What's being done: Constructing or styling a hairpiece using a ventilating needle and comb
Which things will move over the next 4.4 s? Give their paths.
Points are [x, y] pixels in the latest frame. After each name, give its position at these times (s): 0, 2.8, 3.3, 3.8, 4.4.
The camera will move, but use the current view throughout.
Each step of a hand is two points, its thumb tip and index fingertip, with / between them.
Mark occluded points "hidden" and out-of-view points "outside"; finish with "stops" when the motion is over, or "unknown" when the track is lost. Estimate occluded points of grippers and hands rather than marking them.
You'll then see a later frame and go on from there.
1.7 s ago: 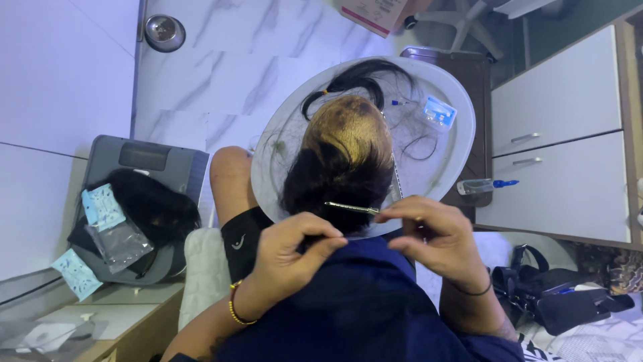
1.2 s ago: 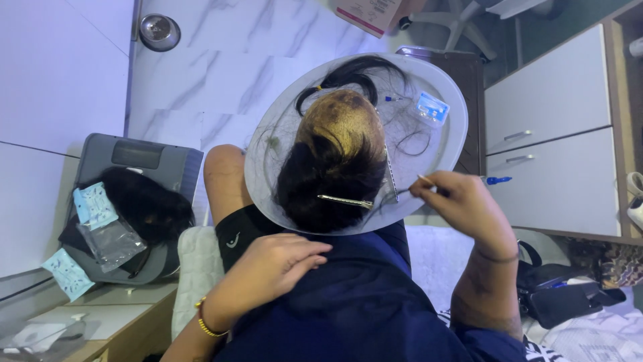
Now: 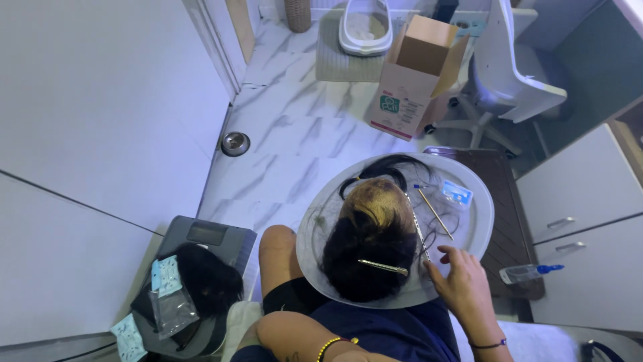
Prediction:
left hand: [542, 320]/[580, 294] [305, 302]/[270, 269] [308, 301]/[270, 271] stops
right hand: [427, 265]/[440, 251] outside unknown

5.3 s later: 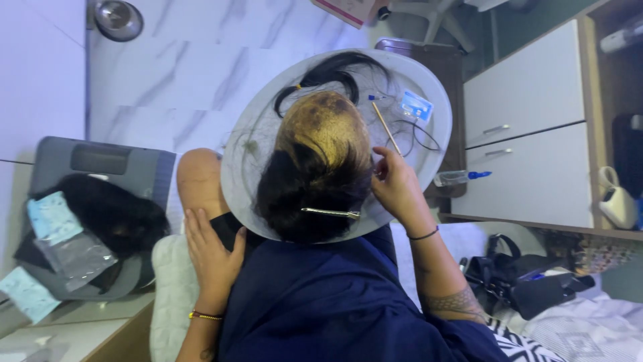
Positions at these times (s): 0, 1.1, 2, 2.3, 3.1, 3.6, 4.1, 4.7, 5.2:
silver metal hair clip: [331, 212] [428, 174] [388, 178] stops
silver metal comb: [373, 161] [498, 167] [429, 159] [373, 173] [379, 156] [393, 149] [379, 155] [367, 149] [382, 137]
mannequin head with black hairpiece: [316, 166] [325, 159] [329, 149] [324, 162] [322, 171] [320, 170] [319, 173] [319, 167] [320, 162]
left hand: [244, 232]/[199, 209] [363, 215]/[357, 177] [344, 227]/[340, 196] [314, 185]/[281, 142] [306, 173]/[293, 167] [309, 173]/[302, 171] [300, 188]/[294, 185] stops
right hand: [373, 178]/[375, 150] [450, 184]/[452, 189] [397, 188]/[410, 151] [364, 179]/[374, 152] [359, 181]/[365, 179] [360, 180]/[367, 176] [359, 182]/[367, 170] [360, 180]/[362, 173] [365, 182]/[373, 172]

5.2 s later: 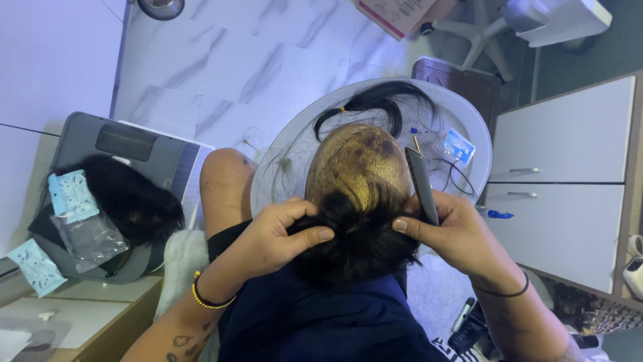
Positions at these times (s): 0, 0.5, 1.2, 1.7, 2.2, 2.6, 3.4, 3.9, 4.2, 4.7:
silver metal comb: [422, 186] [424, 177] [400, 141] [410, 154] [422, 172] [420, 229] [408, 238] [407, 226] [407, 221] [465, 213]
mannequin head with black hairpiece: [356, 203] [354, 188] [355, 182] [356, 191] [356, 191] [356, 198] [379, 204] [362, 193] [368, 196] [364, 205]
left hand: [333, 230]/[326, 226] [331, 229]/[322, 227] [335, 223]/[323, 222] [332, 224]/[304, 228] [383, 257]/[383, 208] [357, 262]/[380, 247] [368, 308]/[386, 228] [378, 277]/[402, 241] [391, 264]/[411, 247] [391, 271]/[402, 258]
right hand: [396, 226]/[405, 216] [395, 219]/[412, 223] [396, 213]/[405, 151] [394, 210]/[405, 151] [393, 214]/[410, 160] [445, 205]/[431, 203] [422, 230]/[404, 219] [462, 269]/[450, 263] [399, 230]/[408, 200] [452, 207]/[460, 195]

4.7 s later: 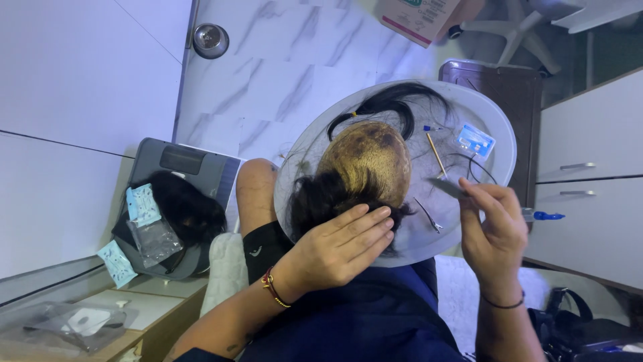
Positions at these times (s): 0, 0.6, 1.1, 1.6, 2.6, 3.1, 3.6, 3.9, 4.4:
silver metal hair clip: [427, 214] [427, 214] [427, 214] [427, 214] [427, 214] [427, 214] [427, 214] [433, 215] [413, 251]
silver metal comb: [454, 190] [374, 203] [377, 205] [394, 228] [363, 187] [428, 148] [412, 184] stops
left hand: [382, 245]/[396, 235] [381, 242]/[395, 235] [386, 246]/[395, 239] [364, 269]/[391, 210] [367, 241]/[391, 229] [373, 247]/[389, 238] [382, 247]/[395, 232] [387, 244]/[401, 234] [405, 261]/[409, 237]
right hand: [461, 195]/[466, 181] [418, 202]/[403, 203] [425, 197]/[405, 203] [443, 224]/[413, 221] [403, 200]/[386, 196] [429, 146]/[435, 118] [455, 193]/[457, 184] [438, 227]/[445, 221] [424, 249]/[420, 246]

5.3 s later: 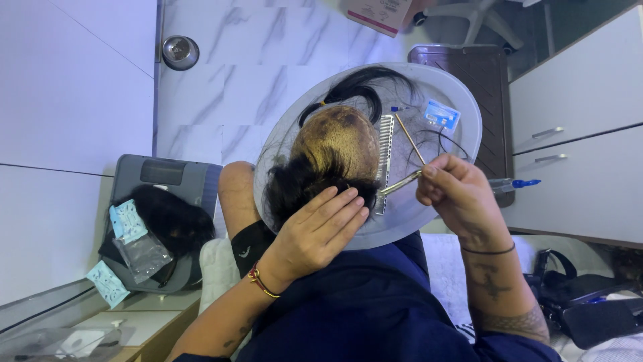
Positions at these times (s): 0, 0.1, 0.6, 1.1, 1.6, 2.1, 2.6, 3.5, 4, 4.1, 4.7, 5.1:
silver metal hair clip: [400, 183] [391, 178] [404, 165] [380, 186] [351, 203] [348, 205] [354, 206] [391, 177] [421, 174] [421, 173] [390, 185] [387, 187]
left hand: [361, 216]/[371, 209] [362, 217]/[372, 210] [353, 220]/[370, 212] [353, 221]/[368, 215] [348, 241]/[368, 233] [353, 269]/[358, 263] [356, 177]/[338, 123] [357, 194]/[361, 167] [359, 194]/[372, 193] [363, 193]/[380, 193] [360, 231]/[377, 219] [356, 234]/[374, 224]
right hand: [426, 171]/[427, 175] [417, 165]/[418, 172] [432, 156]/[431, 163] [402, 171]/[403, 174] [377, 188]/[377, 193] [383, 199]/[387, 189] [377, 201]/[381, 201] [419, 165]/[422, 171] [449, 163]/[446, 170] [448, 161]/[446, 169] [416, 176]/[413, 181] [413, 180]/[410, 187]

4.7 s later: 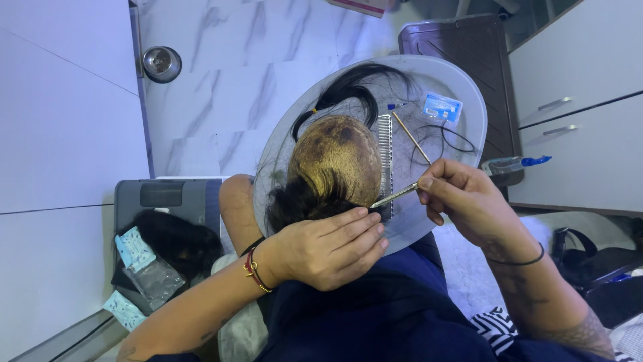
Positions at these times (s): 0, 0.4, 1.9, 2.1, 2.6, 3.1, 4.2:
silver metal hair clip: [395, 196] [392, 196] [359, 212] [354, 212] [349, 212] [341, 211] [348, 213]
mannequin head with black hairpiece: [330, 179] [329, 181] [326, 182] [326, 183] [325, 184] [328, 196] [327, 196]
left hand: [370, 262]/[386, 243] [366, 266]/[384, 249] [351, 268]/[378, 252] [353, 267]/[377, 252] [355, 268]/[374, 251] [351, 193]/[323, 118] [292, 140]/[303, 104]
right hand: [422, 182]/[419, 187] [418, 185]/[417, 192] [392, 208]/[389, 214] [383, 204]/[385, 208] [375, 212]/[380, 183] [356, 213]/[342, 213] [395, 214]/[382, 208]

